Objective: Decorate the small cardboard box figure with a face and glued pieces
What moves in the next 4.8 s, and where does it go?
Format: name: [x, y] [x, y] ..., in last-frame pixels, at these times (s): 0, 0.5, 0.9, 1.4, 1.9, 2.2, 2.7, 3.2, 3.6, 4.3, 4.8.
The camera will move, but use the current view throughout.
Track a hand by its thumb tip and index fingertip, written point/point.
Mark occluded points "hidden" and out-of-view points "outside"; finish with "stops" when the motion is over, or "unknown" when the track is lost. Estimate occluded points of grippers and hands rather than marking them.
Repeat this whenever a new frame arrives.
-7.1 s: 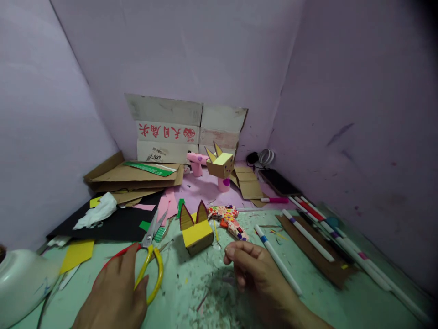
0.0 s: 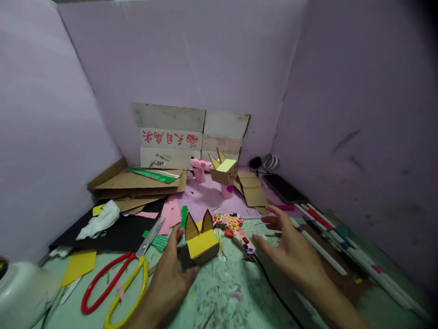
cardboard box figure with bright yellow top and pointed ears: [203, 244] [187, 235] [185, 237] [193, 237] [190, 237] [194, 239] stops
colorful patterned hot glue gun: [231, 226] [228, 225] [244, 214] [251, 223] [232, 246] [229, 248] [228, 249] [228, 249] [228, 252] [225, 254] [237, 241]
left hand: [197, 263]/[183, 225] [182, 239]/[180, 225] [177, 239]/[180, 228] [186, 240]/[185, 229] [191, 245]/[182, 228] [197, 251]/[184, 230] [196, 251]/[185, 232] [197, 252]/[186, 231] [198, 252]/[186, 232] [199, 252]/[187, 231] [192, 245]/[188, 232]
right hand: [255, 235]/[263, 210] [235, 238]/[246, 211] [246, 225]/[261, 203] [250, 245]/[261, 263] [238, 263]/[230, 245] [237, 267]/[234, 231] [238, 268]/[234, 232] [237, 270]/[230, 238] [239, 271]/[239, 227] [235, 275]/[230, 236] [245, 254]/[242, 223]

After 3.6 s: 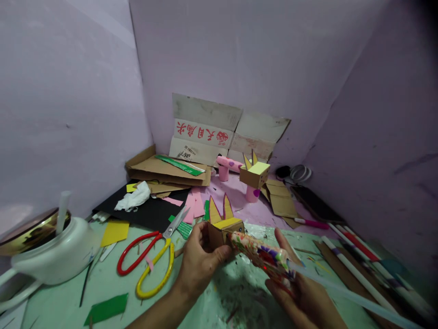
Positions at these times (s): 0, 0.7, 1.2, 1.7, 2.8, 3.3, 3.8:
colorful patterned hot glue gun: [264, 253] [261, 254] [279, 243] [267, 250] [265, 254] [264, 257] [288, 224]
left hand: [230, 245]/[214, 224] [232, 246]/[216, 223] [226, 238]/[216, 224] [230, 242]/[216, 224] [231, 248]/[216, 224] [231, 247]/[216, 225] [221, 235]/[217, 224]
right hand: [269, 276]/[271, 232] [267, 278]/[260, 238] [283, 259]/[277, 228] [271, 270]/[270, 229] [271, 280]/[268, 233] [274, 279]/[279, 229] [286, 238]/[296, 219]

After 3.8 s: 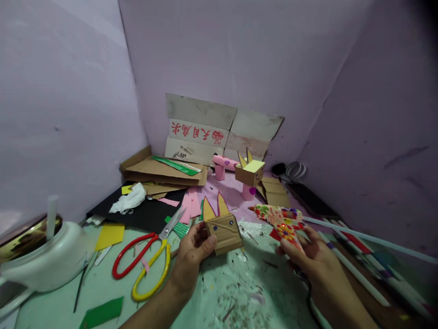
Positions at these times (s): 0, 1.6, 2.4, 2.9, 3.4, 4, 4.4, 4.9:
cardboard box figure with bright yellow top and pointed ears: [222, 233] [236, 253] [216, 236] [205, 227] [208, 228] [212, 229] [213, 229] [217, 233]
colorful patterned hot glue gun: [282, 221] [259, 222] stops
left hand: [216, 234]/[213, 224] [235, 262]/[221, 240] unknown
right hand: [280, 234]/[290, 216] [253, 259]/[246, 264] [418, 320]/[413, 325] [379, 322]/[370, 320] [285, 263]/[287, 255] [278, 240]/[279, 234] [285, 241]/[278, 238] [272, 244]/[271, 244]

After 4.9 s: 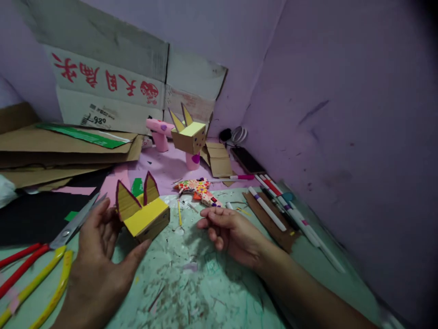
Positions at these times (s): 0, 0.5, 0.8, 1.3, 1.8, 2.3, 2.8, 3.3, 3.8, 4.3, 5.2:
cardboard box figure with bright yellow top and pointed ears: [146, 218] [141, 216] [135, 217] [137, 216] [138, 217] [144, 214] [138, 220] [147, 230] stops
left hand: [152, 235]/[114, 197] [146, 234]/[101, 197] [132, 225]/[101, 199] [133, 226]/[102, 199] [132, 226]/[103, 199] [142, 232]/[106, 201] [140, 230]/[106, 196] [124, 273]/[89, 252] [175, 276]/[188, 274] [175, 257]/[184, 255] [168, 268]/[178, 267]
right hand: [206, 213]/[204, 214] [224, 199]/[221, 197] [232, 198]/[229, 193] [215, 216]/[212, 212] [196, 235]/[191, 241] [198, 236]/[194, 241] [198, 220]/[209, 230] [188, 261]/[202, 261] [223, 213]/[226, 217] [227, 208]/[223, 208] [192, 248]/[186, 251]

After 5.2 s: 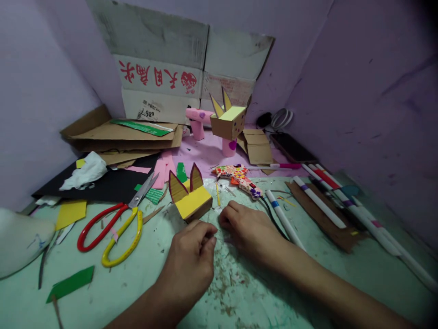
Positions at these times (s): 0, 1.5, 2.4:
left hand: [211, 236]/[218, 238] [227, 244]/[225, 250] [224, 249]/[228, 257]
right hand: [230, 226]/[224, 227] [227, 237]/[224, 243] [234, 249]/[231, 253]

